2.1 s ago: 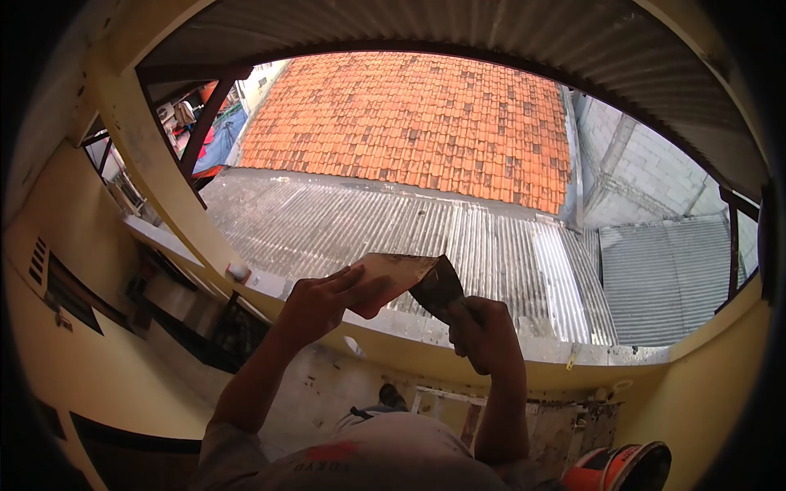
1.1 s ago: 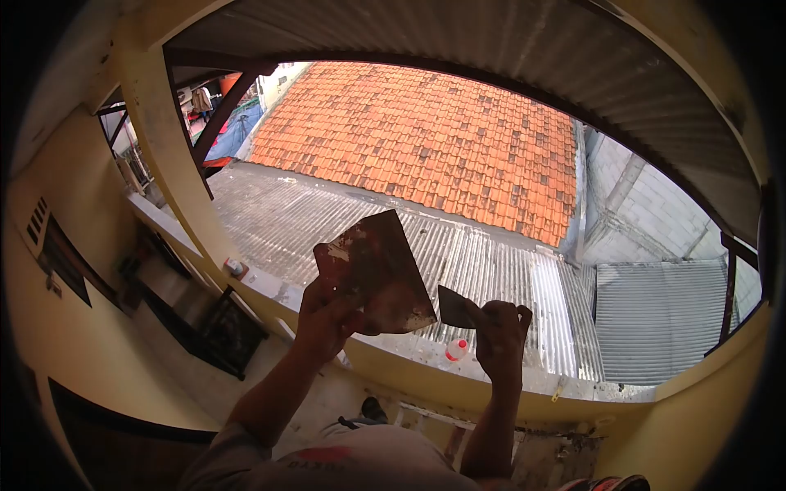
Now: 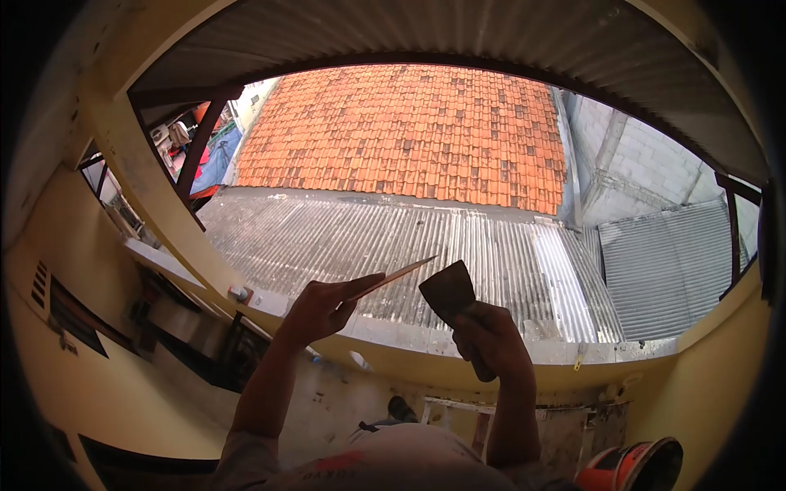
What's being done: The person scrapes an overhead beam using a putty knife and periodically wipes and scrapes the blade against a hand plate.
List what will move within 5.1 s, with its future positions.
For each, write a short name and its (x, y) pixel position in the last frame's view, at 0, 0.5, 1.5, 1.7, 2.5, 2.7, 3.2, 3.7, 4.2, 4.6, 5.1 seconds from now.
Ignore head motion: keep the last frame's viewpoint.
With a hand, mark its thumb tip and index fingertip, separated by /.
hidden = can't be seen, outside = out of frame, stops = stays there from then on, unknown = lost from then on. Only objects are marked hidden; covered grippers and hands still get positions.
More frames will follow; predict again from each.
dark metal putty knife: (462, 317) (459, 293) (452, 318) (451, 313) (458, 289) (463, 310) (450, 317) (460, 288) (445, 78) (432, 19) outside
stained red scraper plate: (388, 280) (402, 308) (400, 301) (385, 292) (348, 269) (353, 276) (396, 309) (393, 324) (391, 337) (384, 327) (345, 330)
left hand: (358, 302)/(374, 277) (374, 317)/(377, 299) (375, 325)/(387, 294) (355, 311)/(373, 289) (336, 299)/(337, 288) (346, 308)/(341, 294) (368, 330)/(381, 302) (381, 349)/(382, 331) (378, 348)/(377, 343) (373, 342)/(367, 347) (340, 339)/(335, 340)
right hand: (462, 320)/(463, 329) (466, 307)/(458, 284) (446, 316)/(450, 331) (449, 314)/(451, 326) (469, 301)/(466, 293) (457, 313)/(455, 321) (440, 322)/(447, 334) (459, 295)/(453, 301) (459, 64)/(436, 81) outside/(417, 9) outside

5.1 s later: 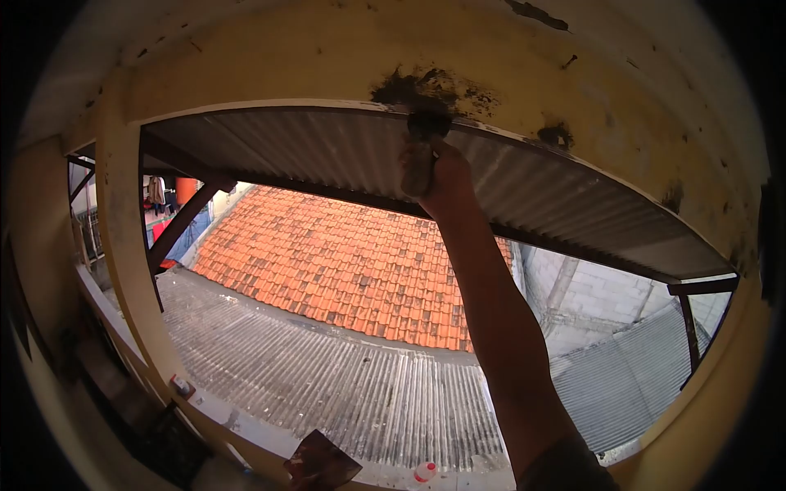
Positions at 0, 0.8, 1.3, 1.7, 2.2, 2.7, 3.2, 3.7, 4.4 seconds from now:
dark metal putty knife: (422, 150) (481, 185) (452, 127) (505, 138) (445, 171) (454, 152) (501, 156) (460, 163) (503, 144)
stained red scraper plate: (323, 463) (306, 462) (302, 467) (302, 479) (308, 477) (311, 480) (314, 482) (317, 485) (307, 489)
left hand: (317, 470)/(312, 471) (305, 470)/(300, 469) (300, 477)/(295, 476) (299, 488)/(294, 487) (298, 485)/(295, 480) unknown
right hand: (435, 136)/(413, 134) (492, 183)/(475, 177) (465, 131)/(454, 129) (530, 138)/(502, 126) (446, 156)/(437, 167) (457, 142)/(453, 153) (508, 152)/(505, 166) (460, 153)/(463, 166) (508, 142)/(504, 149)

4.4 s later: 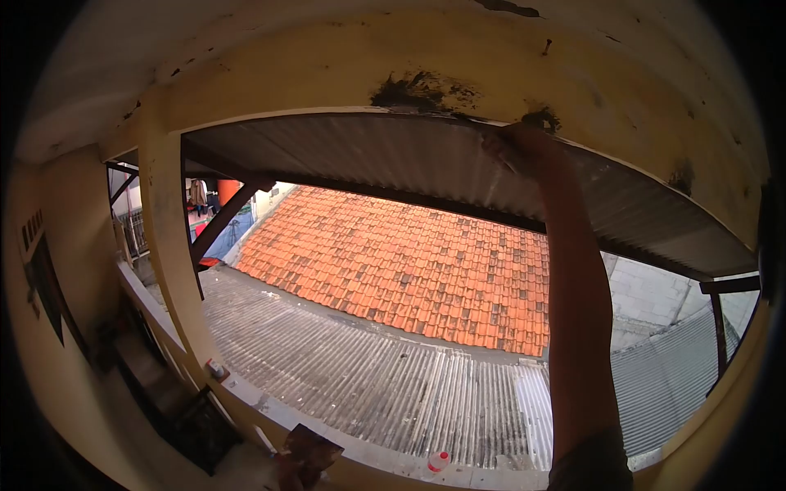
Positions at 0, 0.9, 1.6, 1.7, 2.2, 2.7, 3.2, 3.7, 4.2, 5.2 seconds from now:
dark metal putty knife: (489, 133) (499, 137) (458, 141) (465, 142) (504, 211) (372, 366) (387, 386) (383, 421) (391, 379) (429, 137)
stained red scraper plate: (309, 454) (307, 453) (300, 454) (300, 454) (325, 443) (334, 390) (290, 382) (334, 417) (279, 387) (265, 442)
left hand: (301, 460)/(305, 450) (304, 458)/(307, 447) (306, 459)/(308, 450) (307, 459)/(308, 451) (312, 457)/(312, 449) (301, 407)/(310, 393) (285, 411)/(281, 395) (317, 440)/(321, 415) (260, 407)/(269, 385) (258, 462)/(252, 454)
right hand: (494, 130)/(490, 137) (501, 133)/(496, 137) (454, 127)/(455, 138) (460, 127)/(462, 137) (506, 194)/(503, 210) (376, 379)/(367, 359) (388, 393)/(380, 384) (380, 423)/(385, 434) (391, 377)/(396, 390) (426, 120)/(422, 130)

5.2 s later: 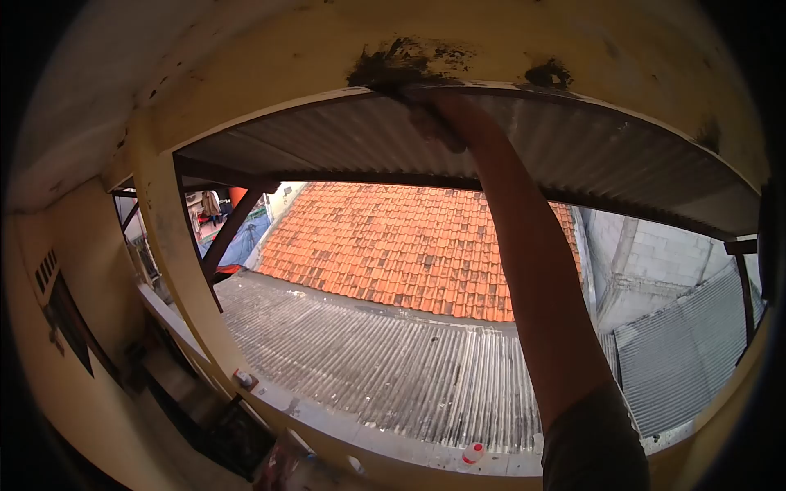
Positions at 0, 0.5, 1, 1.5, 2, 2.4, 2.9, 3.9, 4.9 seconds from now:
dark metal putty knife: (420, 112) (460, 95) (509, 132) (412, 321) (400, 380) (405, 382) (447, 336) (431, 101) (439, 341)
stained red scraper plate: (289, 457) (281, 465) (291, 471) (341, 380) (334, 391) (339, 391) (295, 368) (267, 430) (331, 415)
left hand: (282, 477)/(277, 470) (282, 483)/(275, 472) (292, 482)/(287, 473) (305, 397)/(314, 378) (309, 409)/(317, 387) (319, 409)/(322, 392) (279, 398)/(268, 376) (261, 443)/(241, 427) (314, 421)/(313, 401)
right hand: (414, 92)/(412, 105) (450, 83)/(453, 95) (509, 135)/(519, 151) (410, 336)/(402, 320) (410, 386)/(387, 370) (413, 389)/(394, 376) (436, 335)/(438, 345) (432, 90)/(440, 97) (428, 349)/(425, 340)

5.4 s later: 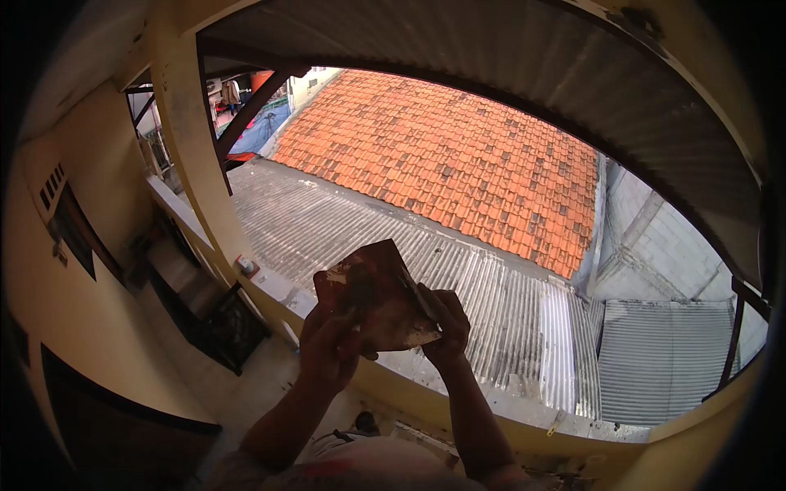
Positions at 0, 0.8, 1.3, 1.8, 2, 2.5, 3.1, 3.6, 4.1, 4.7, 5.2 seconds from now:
dark metal putty knife: (434, 306) (436, 339) (427, 347) (411, 356) (408, 361) (453, 345) (444, 334) (460, 327) (439, 366) (521, 386) outside
stained red scraper plate: (376, 298) (320, 276) (375, 326) (356, 291) (393, 307) (386, 351) (388, 330) (347, 290) (403, 336) (456, 343) (524, 487)
left hand: (348, 315)/(350, 292) (309, 309)/(308, 288) (343, 343)/(369, 317) (343, 328)/(346, 303) (354, 346)/(376, 303) (353, 371)/(368, 342) (340, 334)/(364, 311) (324, 318)/(324, 288) (360, 360)/(388, 337) (424, 353)/(442, 328) (503, 485)/(530, 460)
right hand: (416, 317)/(421, 288) (431, 338)/(432, 351) (420, 346)/(423, 361) (402, 359)/(406, 374) (404, 359)/(405, 373) (455, 344)/(449, 357) (443, 343)/(436, 317) (459, 341)/(455, 333) (435, 356)/(433, 372) (522, 384)/(511, 395) outside

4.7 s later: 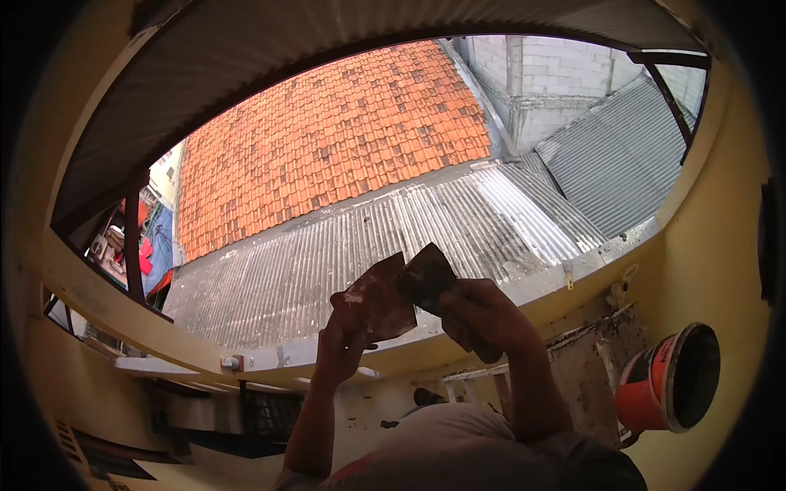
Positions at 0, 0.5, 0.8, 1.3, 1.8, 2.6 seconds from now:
dark metal putty knife: (447, 298) (597, 390) (597, 389) (600, 378) (593, 372) (588, 376)
stained red scraper plate: (377, 302) (558, 361) (581, 363) (591, 357) (584, 356) (584, 358)
left hand: (360, 332)/(355, 302) (535, 376)/(540, 335) (565, 376)/(553, 323) (492, 330)/(513, 349) (338, 321)/(405, 253) unknown
right hand: (445, 297)/(446, 313) (586, 398)/(609, 369) (580, 411)/(615, 370) (589, 400)/(617, 360) (589, 400)/(612, 359) (586, 402)/(607, 357)

